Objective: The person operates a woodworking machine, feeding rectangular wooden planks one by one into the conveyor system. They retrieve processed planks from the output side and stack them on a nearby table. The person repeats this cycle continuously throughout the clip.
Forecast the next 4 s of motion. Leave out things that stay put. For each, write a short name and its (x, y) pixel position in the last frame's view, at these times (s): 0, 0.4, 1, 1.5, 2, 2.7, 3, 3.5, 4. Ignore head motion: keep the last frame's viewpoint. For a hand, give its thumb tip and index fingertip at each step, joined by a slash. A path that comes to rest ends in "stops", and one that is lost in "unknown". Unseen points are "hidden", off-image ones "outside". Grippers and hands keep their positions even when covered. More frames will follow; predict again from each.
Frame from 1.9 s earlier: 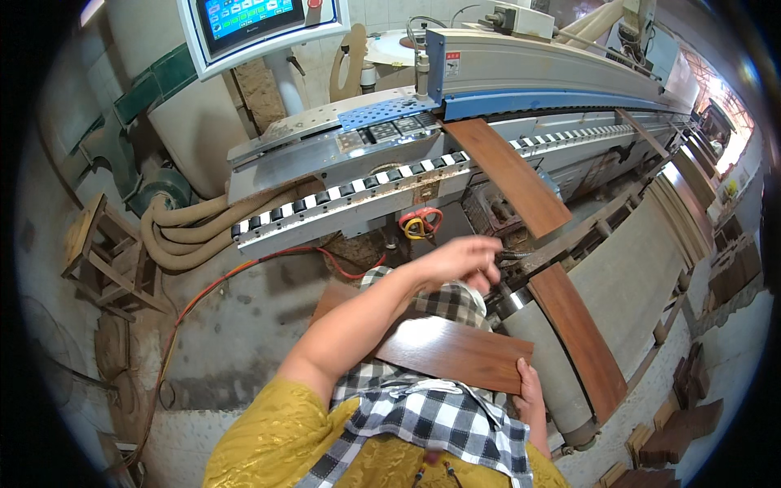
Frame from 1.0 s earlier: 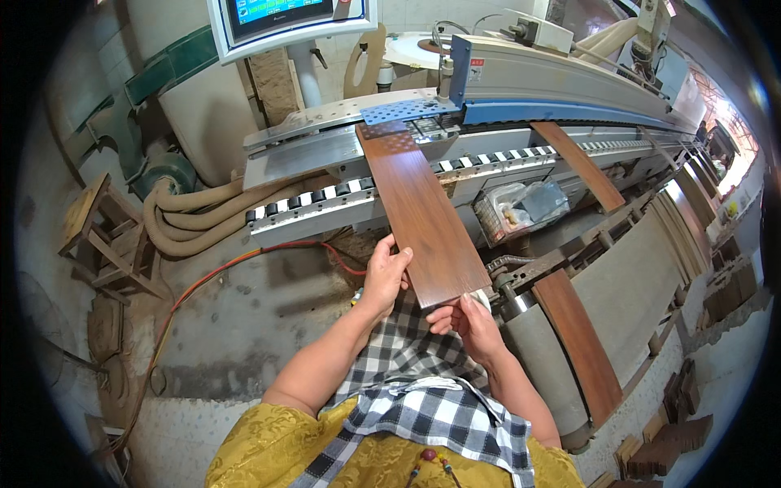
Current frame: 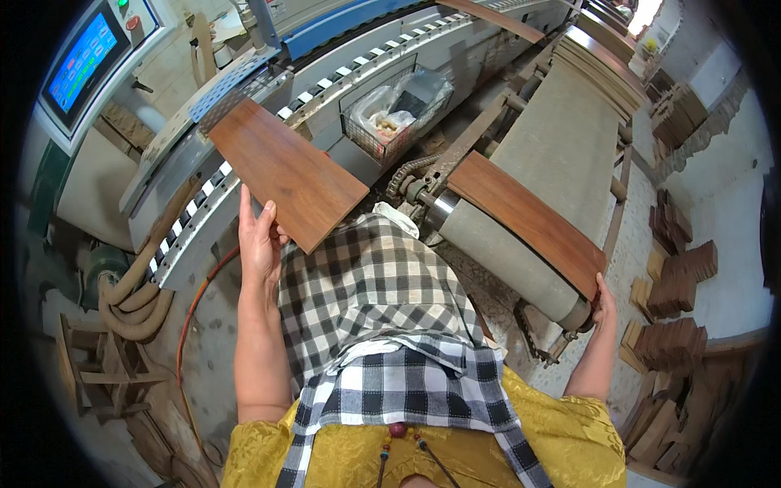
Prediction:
brown wooden plank: (287, 173) (275, 172) (271, 169) (274, 167) (312, 130) outside stops
brown wooden plank: (530, 221) (531, 222) (469, 241) (358, 298) (363, 298) (389, 301) (373, 239) (269, 189) (264, 178)
brown wooden plank: hidden hidden hidden hidden hidden (321, 313) (321, 313) (321, 313) (361, 298)
left hand: (272, 202)/(249, 185) (277, 201)/(252, 185) (281, 196)/(256, 183) (284, 195)/(259, 181) (324, 158)/(292, 148) (371, 231)/(391, 226) (344, 309)/(364, 312) (293, 224)/(300, 219) (274, 214)/(254, 201)
right hand: (600, 272)/(593, 278) (601, 276)/(593, 269) (573, 284)/(566, 263) (467, 274)/(456, 260) (469, 276)/(474, 256) (514, 273)/(503, 269) (513, 243)/(498, 239) (370, 228)/(352, 238) (473, 257)/(482, 240)

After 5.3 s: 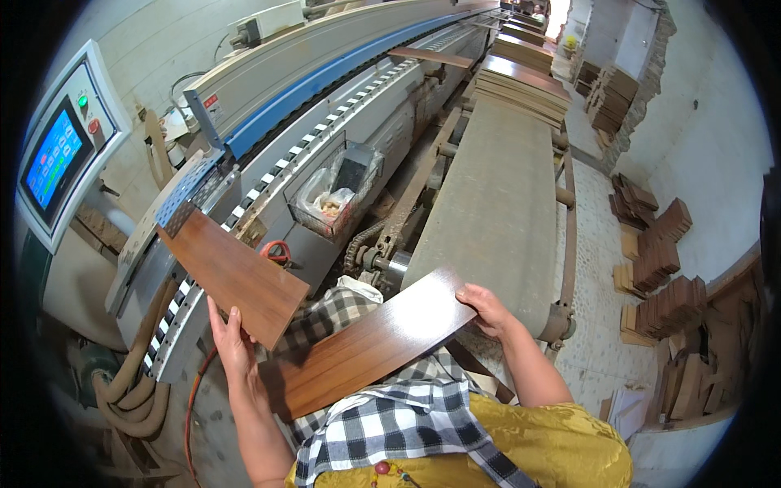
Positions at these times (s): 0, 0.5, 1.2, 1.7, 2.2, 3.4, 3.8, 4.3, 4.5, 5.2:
brown wooden plank: (232, 271) (199, 288) (333, 114) stops
brown wooden plank: (372, 344) (367, 357) (369, 351) (255, 291) (206, 298) (209, 303) (206, 300) (216, 284) (223, 268) (285, 194)
left hand: (234, 307)/(213, 291) (252, 292)/(227, 279) (310, 224)/(300, 213) (305, 310)/(310, 305) (230, 305)/(212, 294) (225, 311)/(208, 295) (225, 312)/(207, 296) (234, 296)/(213, 282) (244, 281)/(223, 270) (298, 212)/(277, 209)
right hand: (459, 291)/(451, 295) (459, 301)/(453, 307) (472, 298)/(461, 301) (385, 287)/(371, 288) (409, 298)/(411, 414) (619, 389)/(542, 431) unknown

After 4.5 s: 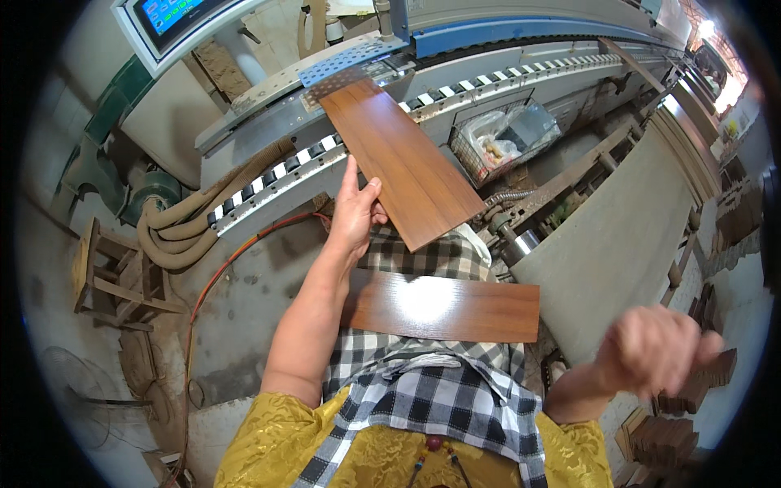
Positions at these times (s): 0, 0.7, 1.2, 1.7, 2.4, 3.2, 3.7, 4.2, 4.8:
brown wooden plank: (398, 161) (474, 116) (608, 39) stops
brown wooden plank: (436, 307) (431, 307) (432, 312) (419, 198) (373, 173) (370, 178) (370, 170) (401, 160) (483, 129)
left hand: (377, 180)/(355, 157) (464, 140)/(439, 126) (388, 270)/(405, 260) (421, 266)/(427, 251) (352, 199)/(357, 193) (341, 209)/(317, 182) (346, 209)/(317, 185) (386, 187)/(353, 166) (479, 140)/(442, 123)
right hand: (720, 334)/(671, 381) (531, 307)/(529, 311) (532, 315)/(524, 307) (522, 270)/(509, 254) (505, 252)/(488, 258) (470, 277)/(464, 271) (476, 262)/(473, 261) (480, 256)/(476, 255) (481, 254)/(476, 253)

